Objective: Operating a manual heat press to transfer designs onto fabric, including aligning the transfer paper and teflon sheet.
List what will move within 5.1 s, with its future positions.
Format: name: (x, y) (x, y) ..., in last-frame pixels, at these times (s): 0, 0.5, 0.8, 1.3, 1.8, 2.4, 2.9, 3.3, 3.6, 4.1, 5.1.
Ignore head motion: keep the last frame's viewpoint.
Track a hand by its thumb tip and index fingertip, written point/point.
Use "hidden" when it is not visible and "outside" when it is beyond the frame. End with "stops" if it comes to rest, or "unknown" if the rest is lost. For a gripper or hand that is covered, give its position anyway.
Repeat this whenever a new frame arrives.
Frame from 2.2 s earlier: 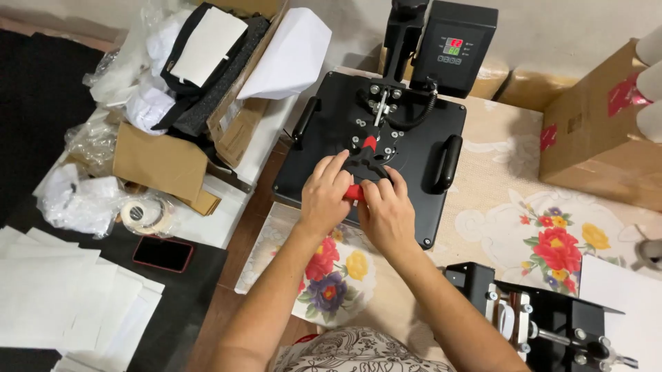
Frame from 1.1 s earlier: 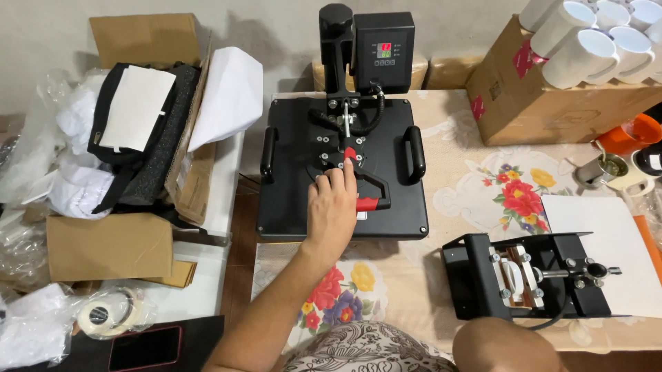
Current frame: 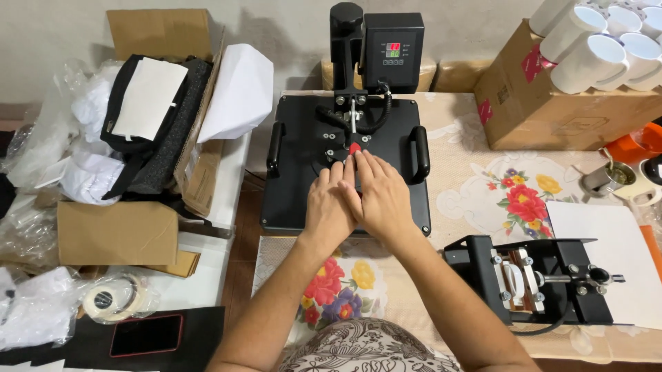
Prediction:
black swing-away heat press with red lever: (346, 161) (345, 161) (346, 159) (347, 160) (348, 154) (350, 149) (350, 146) (350, 144) (351, 143) (351, 148) (353, 151)
left hand: (353, 202)/(348, 160) (353, 198)/(350, 159) (347, 196)/(350, 159) (343, 192)/(352, 160) (344, 197)/(352, 160) (347, 186)/(354, 154) (348, 179)/(352, 158) (343, 205)/(357, 161) (326, 176)/(332, 159) (293, 141)/(282, 121) (285, 135)/(274, 127)
right hand: (340, 182)/(356, 153) (354, 185)/(356, 161) (357, 202)/(359, 168) (363, 189)/(357, 162) (363, 181)/(356, 163) (364, 180)/(354, 161) (358, 181)/(351, 163) (358, 176)/(352, 161) (352, 204)/(348, 165) (344, 180)/(348, 165) (342, 180)/(348, 164)

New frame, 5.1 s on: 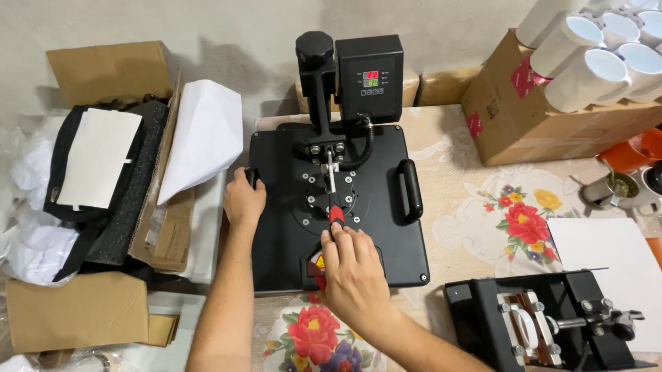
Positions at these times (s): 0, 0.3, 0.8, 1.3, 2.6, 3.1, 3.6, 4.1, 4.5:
left hand: (257, 182)/(244, 173) (255, 173)/(244, 173) (254, 174)/(247, 185) stops
right hand: (320, 258)/(326, 235) (332, 263)/(326, 236) (333, 266)/(326, 236) (339, 260)/(326, 237) (340, 263)/(328, 237) (338, 260)/(328, 239) (344, 267)/(327, 239) stops

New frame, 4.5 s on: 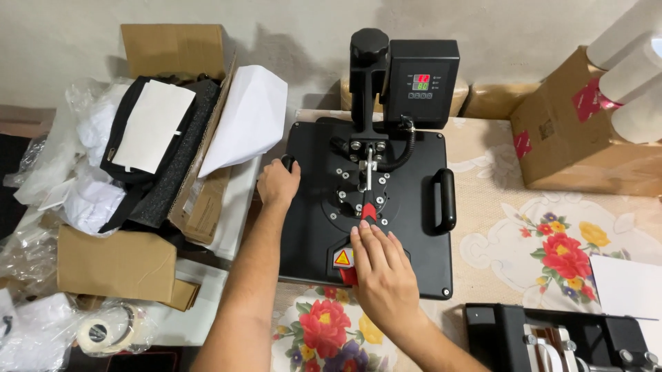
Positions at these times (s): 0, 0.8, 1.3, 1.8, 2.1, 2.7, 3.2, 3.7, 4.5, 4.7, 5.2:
black swing-away heat press with red lever: (362, 202) (363, 205) (363, 202) (366, 202) (368, 199) (355, 195) (348, 201) (348, 207) (353, 206) (356, 204) (360, 205)
left hand: (294, 162)/(282, 174) (296, 158)/(283, 172) (295, 157)/(281, 172) (292, 159)/(280, 174) (293, 159)/(281, 176) (291, 158)/(281, 172) (294, 168)/(284, 167) (295, 169)/(285, 166) (290, 172)/(279, 157) (290, 171)/(280, 156) (289, 172)/(281, 163)
right hand: (370, 260)/(354, 232) (369, 262)/(354, 232) (368, 261)/(357, 232) (348, 272)/(355, 234) (351, 266)/(355, 234) (342, 253)/(345, 236) (359, 251)/(350, 231) (365, 255)/(351, 230) (362, 259)/(350, 235) (361, 259)/(347, 236) (350, 255)/(347, 235)

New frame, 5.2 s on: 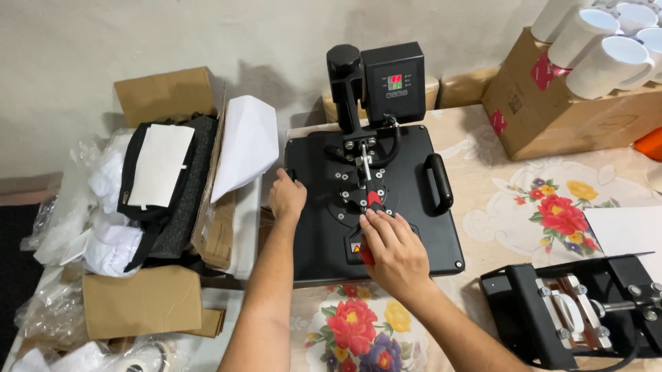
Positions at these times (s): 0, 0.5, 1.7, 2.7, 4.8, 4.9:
right hand: (367, 239)/(361, 222) (374, 242)/(368, 218) (382, 242)/(367, 218) (385, 233)/(369, 209) unknown

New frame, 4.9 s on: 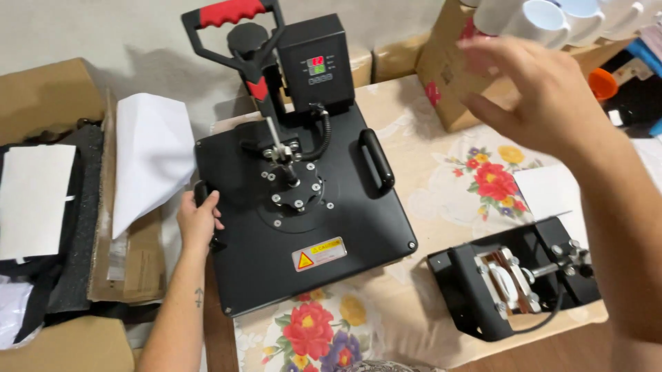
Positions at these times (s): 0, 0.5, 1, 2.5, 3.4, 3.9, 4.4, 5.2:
black swing-away heat press with red lever: (298, 198) (297, 197) (341, 177) (365, 104) stops
brown teflon sheet: hidden hidden (280, 233) (280, 233) (293, 208) (296, 230) (315, 346) (320, 329)
left hand: (215, 194)/(208, 198) (217, 192)/(212, 202) (277, 196)/(279, 206) (243, 205)/(251, 208) (219, 218)/(208, 217) (205, 242)/(208, 242) outside (225, 316)/(218, 311)
right hand: (459, 103)/(460, 57) (534, 314)/(528, 303) (527, 276)/(519, 267) (395, 191)/(396, 184) (382, 175)/(388, 171) (395, 196)/(395, 197) (458, 328)/(460, 335) (378, 241)/(378, 234)

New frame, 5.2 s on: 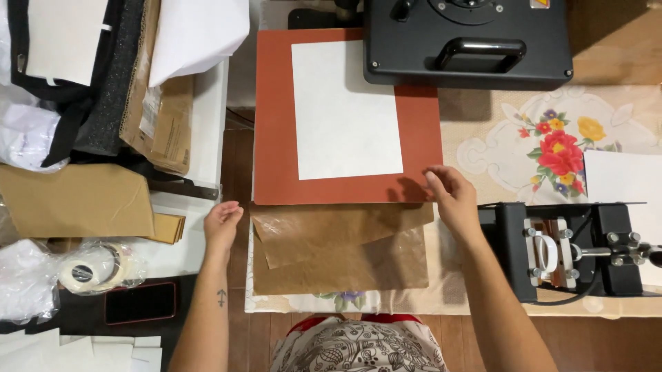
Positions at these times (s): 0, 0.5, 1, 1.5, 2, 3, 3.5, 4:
white transfer sheet: (345, 110) (345, 110) (345, 110) (280, 90) (226, 145) outside hidden hidden
left hand: (243, 210)/(236, 203) (234, 152)/(234, 150) (231, 127)/(231, 131) (233, 122)/(231, 128) (194, 182)/(196, 178) outside outside (442, 275)/(451, 265)
right hand: (428, 174)/(427, 168) (403, 127)/(408, 131) (380, 115)/(385, 120) (323, 114)/(331, 115) (332, 134)/(331, 131) (304, 176)/(302, 177) (352, 356)/(340, 334) unknown

